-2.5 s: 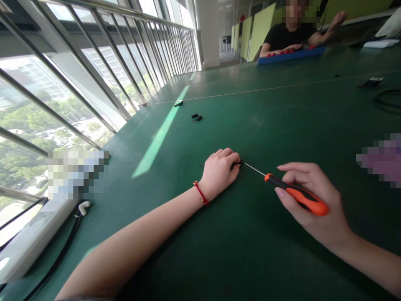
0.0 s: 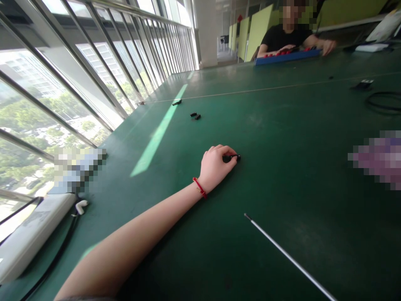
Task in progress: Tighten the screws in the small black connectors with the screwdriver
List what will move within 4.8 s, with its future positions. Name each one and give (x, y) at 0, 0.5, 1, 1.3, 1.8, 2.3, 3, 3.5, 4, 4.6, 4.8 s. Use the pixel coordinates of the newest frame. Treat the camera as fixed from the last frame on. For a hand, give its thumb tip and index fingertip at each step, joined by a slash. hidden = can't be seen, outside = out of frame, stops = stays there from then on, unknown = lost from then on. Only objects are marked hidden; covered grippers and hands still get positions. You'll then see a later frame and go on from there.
orange and black screwdriver: hidden (279, 208) (264, 200) (264, 201) (265, 201) (286, 184) (285, 182) (276, 176) (284, 180) stops
left hand: (235, 158)/(236, 158) (233, 154)/(235, 155) (226, 155)/(239, 152) (234, 158)/(238, 156) stops

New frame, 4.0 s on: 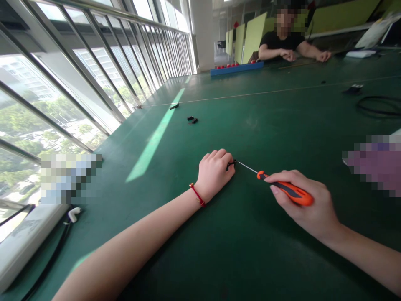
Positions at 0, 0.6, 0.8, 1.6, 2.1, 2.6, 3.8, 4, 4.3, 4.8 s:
orange and black screwdriver: (279, 186) (279, 186) (279, 184) (279, 183) (282, 180) (274, 180) (267, 183) (267, 182) (266, 184) (265, 185)
small black connector: (231, 164) (231, 164) (231, 164) (231, 164) (226, 161) (228, 159) (229, 160) (231, 160) (211, 165) (112, 172)
left hand: (230, 164)/(230, 166) (230, 165)/(231, 166) (230, 165)/(230, 166) (231, 165)/(231, 167) (229, 161)/(230, 162) (227, 161)/(227, 162) (232, 179)/(231, 178) (231, 167)/(230, 167) (209, 169)/(209, 170) (114, 176)/(108, 176)
right hand: (272, 189)/(269, 185) (272, 191)/(267, 186) (273, 187)/(267, 179) (270, 187)/(272, 173) (270, 180)/(267, 176) (261, 184)/(258, 178) (257, 188)/(252, 180) (259, 187)/(253, 181) (258, 190)/(252, 185) (257, 192)/(249, 186)

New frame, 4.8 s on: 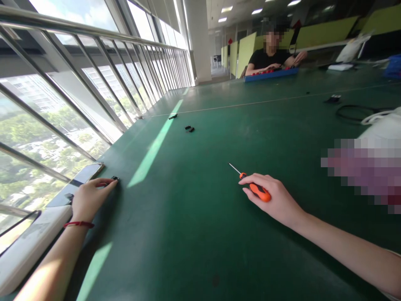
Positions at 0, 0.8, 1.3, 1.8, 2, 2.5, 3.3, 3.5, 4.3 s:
orange and black screwdriver: (253, 186) (252, 187) (252, 187) (260, 180) (264, 181) (264, 183) (264, 183) (265, 175) (268, 178)
small black connector: (115, 178) (115, 179) (148, 168) (226, 164) (223, 164) (224, 165) stops
left hand: (117, 182)/(111, 182) (111, 181)/(109, 181) (147, 173)/(145, 171) (229, 165)/(231, 164) (226, 165)/(229, 164) (225, 167)/(228, 166) stops
right hand: (245, 192)/(239, 187) (245, 192)/(240, 189) (246, 192)/(240, 188) (251, 184)/(249, 175) (255, 184)/(252, 177) (256, 186)/(252, 181) (254, 185)/(252, 181) (259, 181)/(263, 166) (259, 181)/(264, 166)

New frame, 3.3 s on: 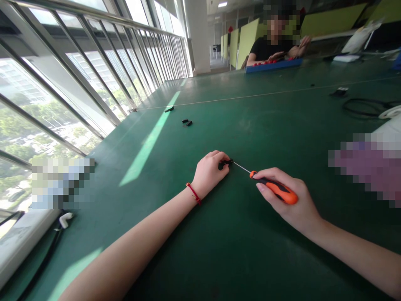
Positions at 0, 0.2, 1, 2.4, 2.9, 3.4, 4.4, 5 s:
orange and black screwdriver: (269, 184) (271, 176) (275, 179) (273, 178) (272, 184) (271, 177) stops
right hand: (258, 186)/(255, 181) (264, 181)/(269, 165) (264, 182)/(270, 165) (264, 183)/(269, 166) (261, 184)/(261, 175) (263, 184)/(265, 168) stops

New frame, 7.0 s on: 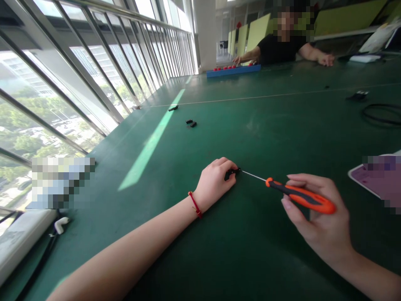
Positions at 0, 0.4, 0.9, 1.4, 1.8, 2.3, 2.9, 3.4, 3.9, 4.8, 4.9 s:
orange and black screwdriver: (293, 193) (291, 200) (289, 200) (289, 202) (289, 202) (291, 201) (291, 194) (280, 204) (285, 192) (291, 198) (289, 198)
right hand: (282, 199)/(287, 182) (280, 201)/(284, 183) (278, 201)/(279, 187) (279, 202)/(280, 185) (278, 202)/(277, 188) (281, 200)/(286, 181) (281, 201)/(287, 182) (271, 203)/(265, 195) (275, 196)/(270, 188) (281, 200)/(275, 195) (280, 200)/(274, 194)

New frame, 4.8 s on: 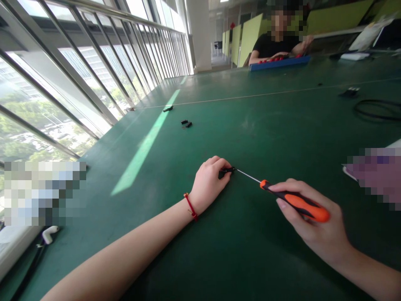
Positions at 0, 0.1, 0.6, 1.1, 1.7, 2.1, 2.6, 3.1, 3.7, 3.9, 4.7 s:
orange and black screwdriver: (286, 196) (285, 197) (284, 197) (284, 201) (289, 194) (287, 203) (290, 189) (285, 204) (286, 204) (286, 203) (288, 193)
right hand: (277, 199)/(271, 194) (276, 199)/(270, 194) (274, 200)/(272, 189) (273, 201)/(272, 186) (278, 199)/(282, 180) (274, 201)/(275, 184) (279, 198)/(288, 175) (275, 202)/(275, 186) (274, 201)/(277, 183) (274, 201)/(276, 184) (276, 200)/(282, 179)

